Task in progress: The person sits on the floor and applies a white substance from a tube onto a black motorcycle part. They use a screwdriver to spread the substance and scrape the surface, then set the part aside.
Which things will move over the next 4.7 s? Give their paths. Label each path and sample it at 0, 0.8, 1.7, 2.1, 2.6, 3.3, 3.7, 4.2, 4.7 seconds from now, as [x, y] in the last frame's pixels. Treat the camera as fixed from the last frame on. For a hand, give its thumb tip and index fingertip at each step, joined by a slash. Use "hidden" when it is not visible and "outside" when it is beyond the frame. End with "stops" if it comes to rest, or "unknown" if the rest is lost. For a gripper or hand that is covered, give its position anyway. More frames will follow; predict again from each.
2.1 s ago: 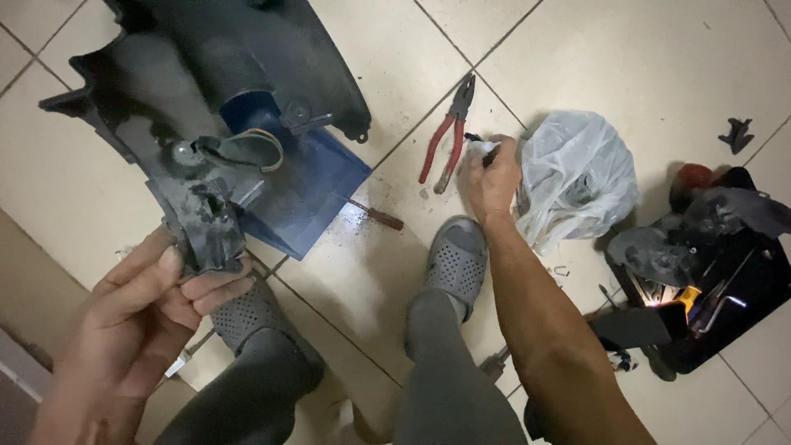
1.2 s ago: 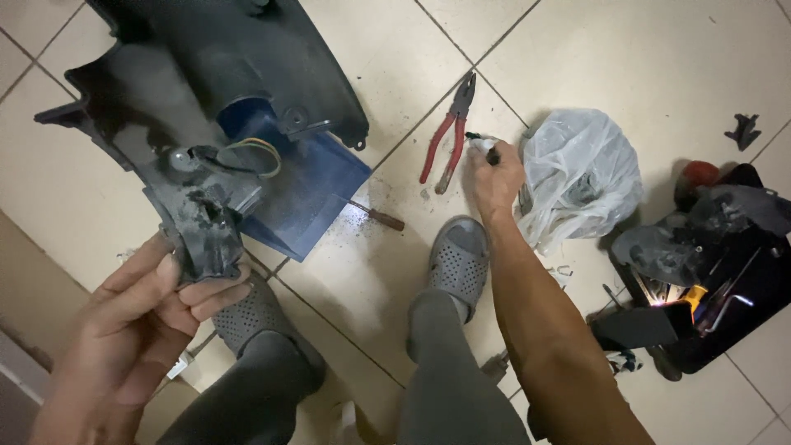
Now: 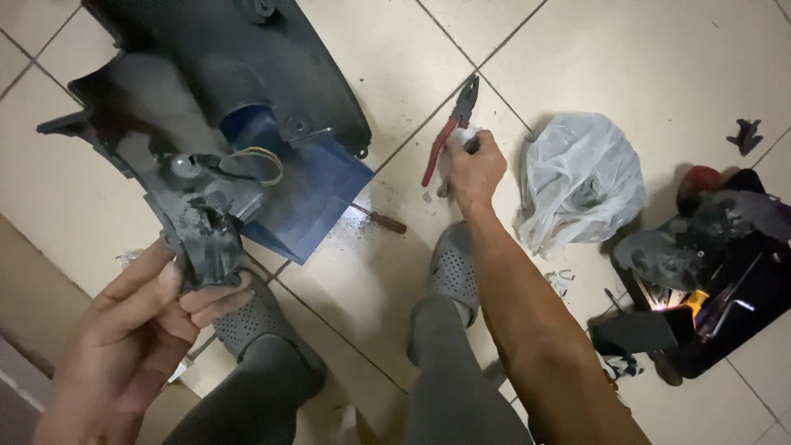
black plastic motorcycle fairing part: [194, 109] [192, 116] [211, 124] [211, 121] [252, 100] [237, 89] [218, 72] [177, 44] [92, 50]
small brown-handled screwdriver: [377, 218] [377, 218] [373, 216] [416, 219] [607, 279] [610, 264] [689, 308] outside hidden
left hand: [179, 276]/[204, 239] [175, 276]/[203, 245] [184, 278]/[207, 226] [188, 264]/[214, 261] [222, 251]/[258, 216] [212, 246]/[247, 218] [229, 236]/[255, 213] [237, 238]/[267, 218] [213, 239]/[254, 209]
right hand: [453, 136]/[464, 149] [462, 134]/[464, 146] [396, 215]/[396, 197] [416, 232]/[418, 225] [577, 243]/[577, 264] [575, 236]/[578, 253] [622, 256]/[616, 264] [562, 311]/[554, 301] [295, 325]/[321, 327]

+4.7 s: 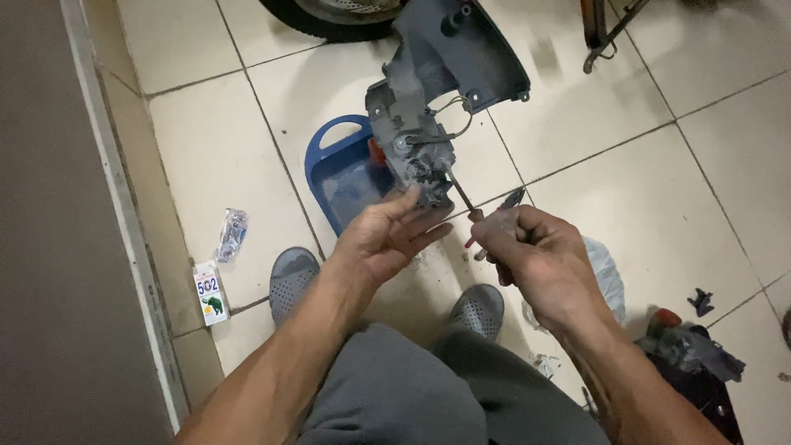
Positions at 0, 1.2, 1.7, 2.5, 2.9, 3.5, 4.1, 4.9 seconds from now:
black plastic motorcycle fairing part: [426, 89] [426, 98] [425, 100] [417, 111] [414, 119] [415, 173] [397, 150] [404, 164]
small brown-handled screwdriver: [475, 214] [426, 218] [406, 207] [391, 198] [407, 205] [437, 242] [415, 217] [368, 181]
left hand: [420, 185]/[430, 185] [425, 193]/[434, 185] [425, 195]/[433, 185] [416, 194]/[419, 195] [401, 202]/[389, 195] [371, 208]/[358, 180] [368, 204]/[358, 189] [360, 207]/[355, 186]
right hand: [474, 227]/[477, 238] [463, 224]/[477, 227] [455, 215]/[460, 213] [460, 204]/[460, 196] [467, 219]/[477, 204] [463, 263]/[459, 257] [438, 250]/[434, 226] [403, 211]/[389, 192]

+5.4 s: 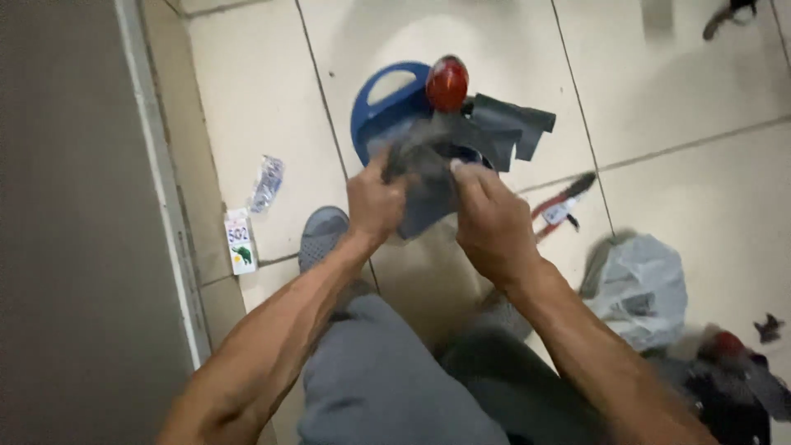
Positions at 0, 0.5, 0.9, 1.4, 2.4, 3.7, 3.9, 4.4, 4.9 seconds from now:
black plastic motorcycle fairing part: [467, 133] [448, 116] [433, 58] [417, 15] [479, 72] [679, 229] [703, 251] [735, 284] [735, 300]
small brown-handled screwdriver: [455, 171] [491, 172] [498, 204] [492, 224] [487, 159] [556, 331] stops
left hand: [412, 179]/[407, 161] [395, 167]/[375, 133] [394, 150]/[376, 137] [373, 143]/[378, 134] [431, 158]/[408, 118] [536, 231]/[521, 236] [577, 252]/[546, 254] [618, 257]/[579, 274] [658, 266]/[580, 264]
right hand: [457, 191]/[445, 175] [501, 195]/[506, 170] [515, 224]/[517, 199] [511, 249]/[509, 222] [506, 180]/[499, 156] [718, 302]/[690, 272] [715, 320]/[695, 310] [729, 359]/[713, 355] [727, 375]/[710, 356]

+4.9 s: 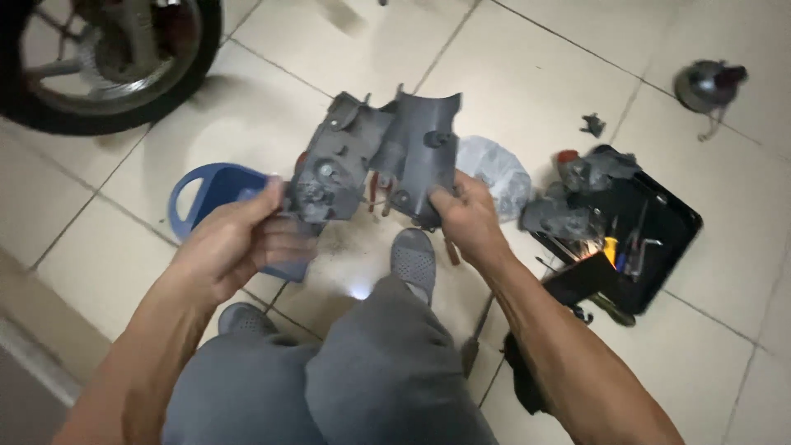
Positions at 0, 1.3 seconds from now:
black plastic motorcycle fairing part: [377, 155] [526, 120]
left hand: [276, 181]/[300, 207] [247, 258]/[243, 250]
right hand: [430, 192]/[422, 189] [530, 146]/[527, 153]

